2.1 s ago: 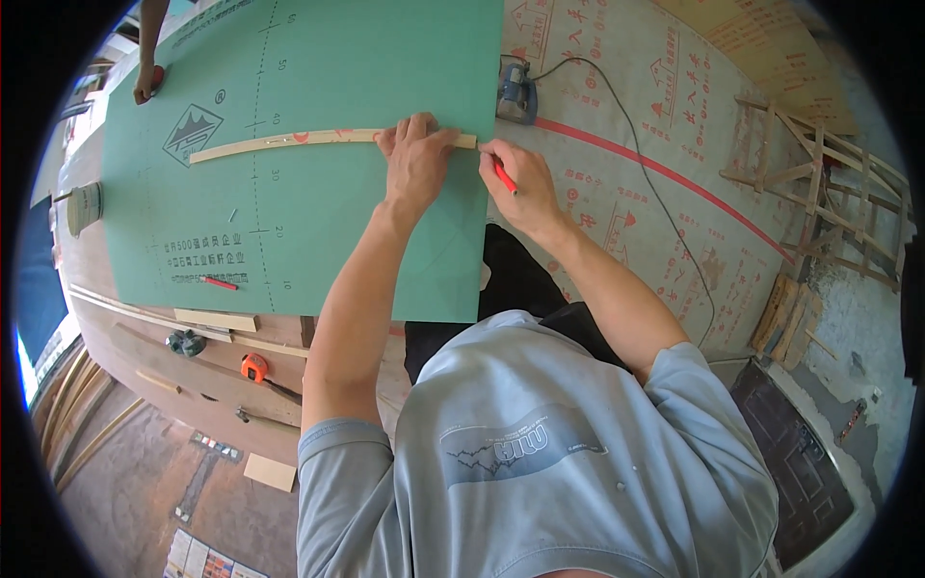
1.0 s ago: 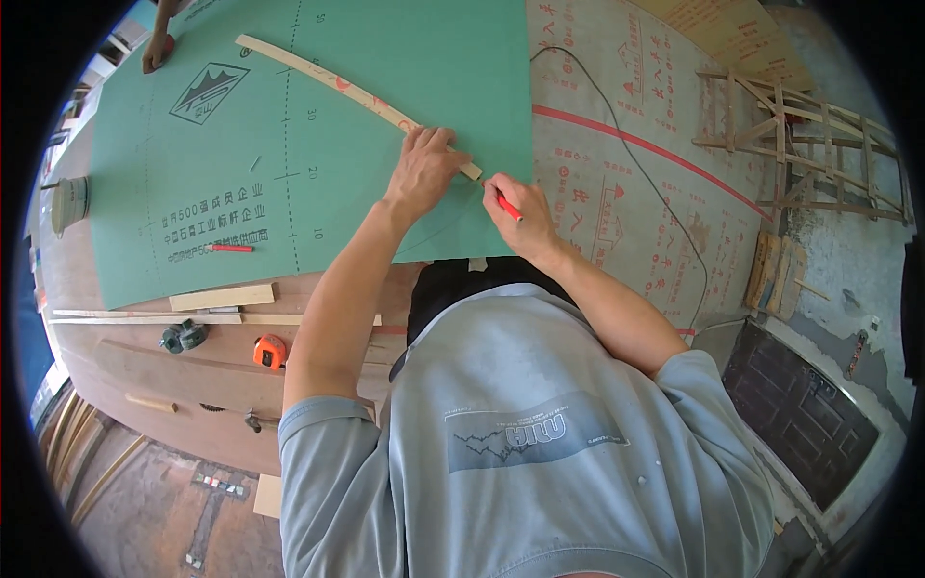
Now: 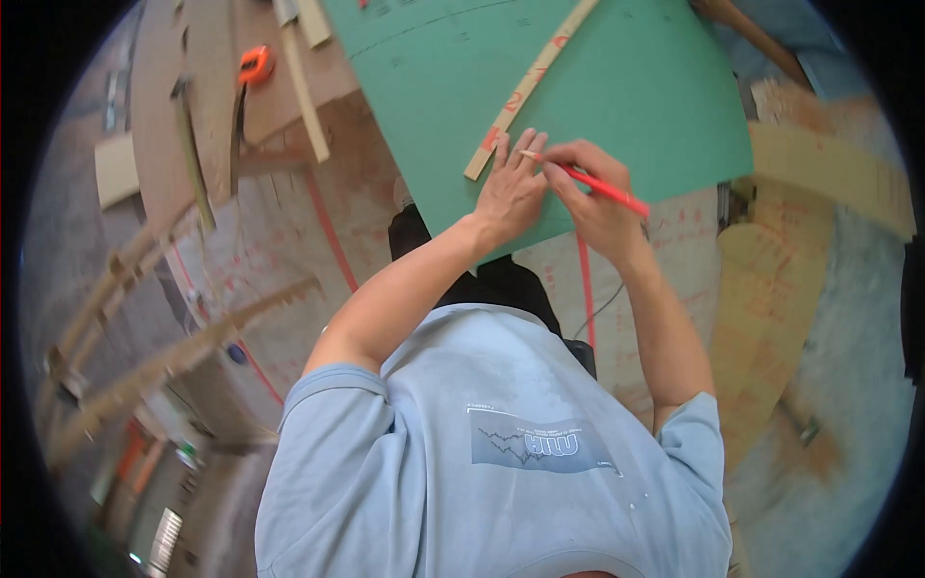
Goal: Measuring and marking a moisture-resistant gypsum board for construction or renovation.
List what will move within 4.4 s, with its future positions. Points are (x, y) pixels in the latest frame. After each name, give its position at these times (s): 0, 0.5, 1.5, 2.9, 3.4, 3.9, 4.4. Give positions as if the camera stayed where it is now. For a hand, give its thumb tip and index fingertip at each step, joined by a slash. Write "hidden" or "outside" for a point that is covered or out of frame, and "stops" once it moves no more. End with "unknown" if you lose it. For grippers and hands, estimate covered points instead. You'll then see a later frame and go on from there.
wooden strip with red print: (533, 74) (560, 68) (529, 52) (536, 36) (556, 51) (578, 30) (629, 6)
red carpenter pencil: (593, 184) (475, 158) (397, 113) (374, 23) (441, 88) (411, 100) (424, 119)
left hand: (535, 179)/(552, 154) (562, 128)/(545, 100) (491, 82)/(490, 69) (462, 54)/(470, 43) (489, 91)/(469, 66) (498, 96)/(480, 70) (508, 95)/(488, 67)
right hand: (549, 171)/(547, 162) (483, 176)/(481, 173) (416, 132)/(414, 126) (373, 54)/(380, 50) (426, 120)/(425, 119) (406, 123)/(407, 119) (425, 137)/(426, 135)

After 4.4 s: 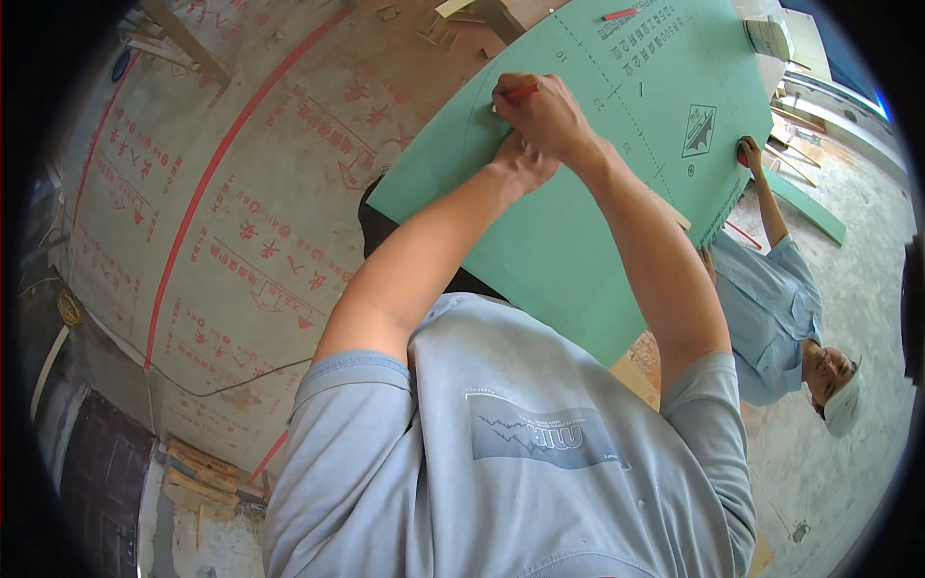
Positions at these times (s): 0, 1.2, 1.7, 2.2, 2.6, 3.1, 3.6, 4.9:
wooden strip with red print: (673, 214) (579, 164) (574, 162) (575, 160) (593, 151) (553, 102) stops
red carpenter pencil: (519, 92) (587, 309) (552, 351) (535, 331) (542, 329) (530, 296) (487, 304) (514, 312)
orange tape measure: hidden hidden outside outside outside outside outside (336, 164)
left hand: (549, 154)/(566, 127) (518, 209)/(515, 197) (542, 253)/(554, 243) (550, 248)/(552, 245) (524, 237)/(542, 225) (535, 74)/(549, 61) outside (356, 171)/(346, 174)
right hand: (500, 100)/(500, 100) (566, 289)/(568, 283) (543, 333)/(545, 325) (529, 318)/(531, 308) (530, 313)/(531, 302) (519, 274)/(522, 259) (488, 279)/(488, 270) (519, 297)/(519, 299)

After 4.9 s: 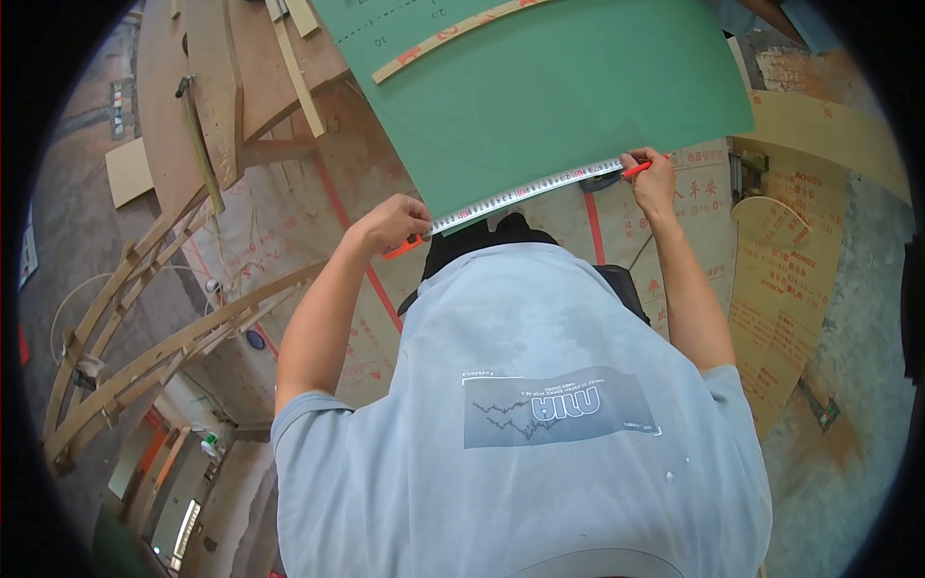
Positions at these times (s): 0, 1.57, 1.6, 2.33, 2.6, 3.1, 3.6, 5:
wooden strip with red print: (477, 22) (477, 22) (477, 22) (477, 22) (477, 22) (477, 22) (477, 22) (419, 11)
red carpenter pencil: (634, 169) (671, 188) (673, 191) (664, 189) (657, 190) (651, 183) (649, 181) (455, 3)
orange tape measure: (403, 244) (408, 253) (408, 253) (412, 254) (407, 256) (408, 254) (405, 250) (484, 275)
left hand: (426, 226)/(424, 234) (433, 231)/(433, 234) (432, 231)/(432, 234) (431, 233)/(432, 235) (425, 234)/(426, 237) (426, 230)/(425, 235) (422, 228)/(422, 229) (472, 245)/(475, 243)
right hand: (622, 156)/(627, 155) (653, 157)/(646, 155) (655, 158)/(646, 154) (641, 166)/(637, 161) (634, 168)/(631, 167) (629, 165)/(625, 161) (629, 163)/(626, 160) (437, 11)/(432, 8)

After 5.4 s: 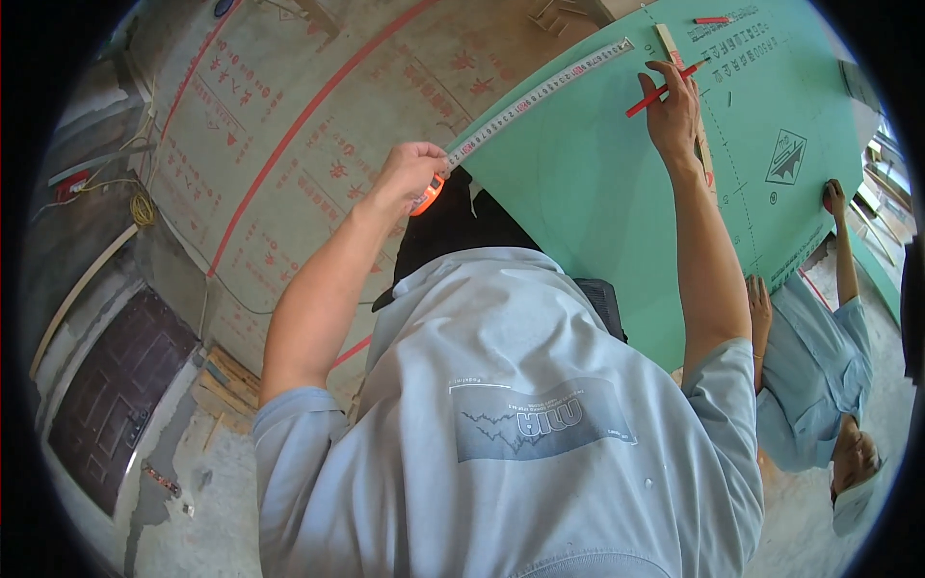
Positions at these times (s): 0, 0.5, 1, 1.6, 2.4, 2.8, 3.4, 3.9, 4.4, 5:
wooden strip with red print: (699, 133) (669, 42) (706, 171) stops
red carpenter pencil: (663, 90) (668, 84) (691, 71) (669, 48) (661, 43) (666, 49) (667, 150) (508, 214) (365, 167) (411, 16)
orange tape measure: (426, 194) (428, 194) (435, 193) (427, 200) (428, 203) (431, 206) (409, 241) (384, 202) (302, 159) (319, 21)
left hand: (448, 161)/(449, 162) (449, 163)/(451, 164) (452, 163)/(455, 164) (447, 168)/(448, 169) (444, 169)/(447, 172) (447, 173)/(449, 177) (438, 218)/(445, 213) (424, 199)/(442, 167) (320, 127)/(330, 138) outside/(353, 3)
right hand: (644, 77)/(651, 64) (644, 68)/(650, 56) (664, 36)/(646, 29) (634, 33)/(628, 31) (631, 32)/(624, 28) (633, 36)/(625, 33) (655, 121)/(646, 114) (494, 197)/(490, 188) (361, 162)/(365, 159) (423, 46)/(439, 40)

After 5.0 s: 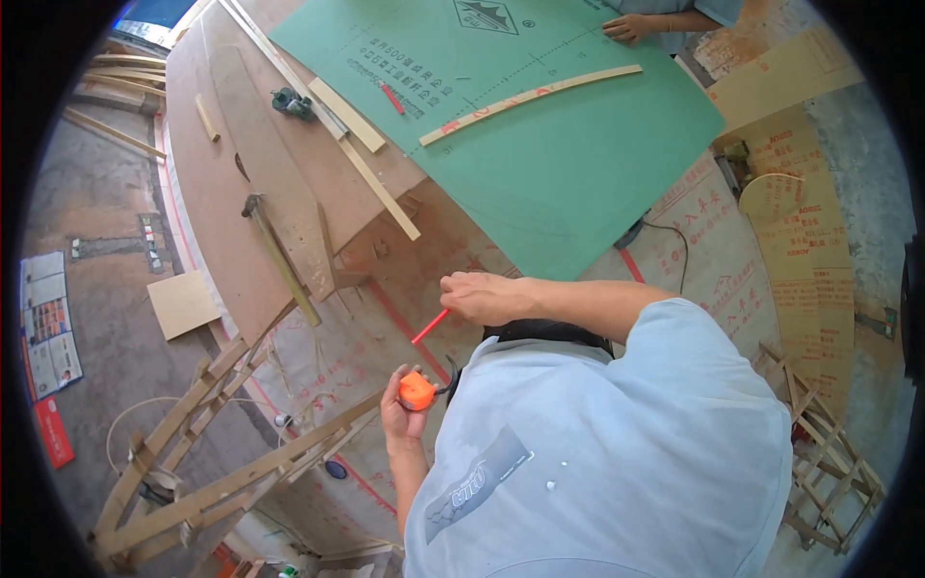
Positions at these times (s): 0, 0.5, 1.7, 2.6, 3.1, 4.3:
wooden strip with red print: (529, 95) (529, 95) (529, 95) (529, 95) (535, 93) (463, 26)
red carpenter pencil: (432, 325) (582, 333) hidden hidden hidden hidden
orange tape measure: (416, 390) (350, 326) (313, 250) (347, 212) (357, 214) (359, 205)
left hand: (394, 374)/(405, 365) (339, 304)/(354, 299) (309, 235)/(319, 222) (358, 222)/(355, 193) (373, 224)/(358, 183) (375, 227)/(370, 188)
right hand: (459, 318)/(454, 306) (581, 347)/(572, 347) (499, 416)/(497, 404) (434, 208)/(443, 193) (452, 142)/(449, 138) (498, 105)/(492, 102)

